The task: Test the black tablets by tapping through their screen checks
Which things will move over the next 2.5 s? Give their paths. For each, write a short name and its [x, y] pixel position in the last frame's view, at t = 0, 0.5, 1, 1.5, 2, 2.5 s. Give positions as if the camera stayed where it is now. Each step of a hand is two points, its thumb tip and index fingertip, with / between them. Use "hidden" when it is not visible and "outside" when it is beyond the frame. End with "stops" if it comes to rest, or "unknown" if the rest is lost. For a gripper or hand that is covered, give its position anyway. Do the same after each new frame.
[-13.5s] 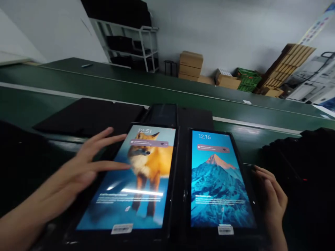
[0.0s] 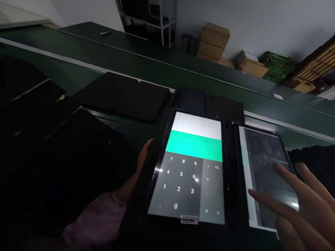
right hand: [275, 216]/[256, 190] [218, 162]/[206, 151] [222, 163]/[211, 152] [216, 171]/[201, 157] [219, 160]/[208, 150] [262, 162]/[239, 153]

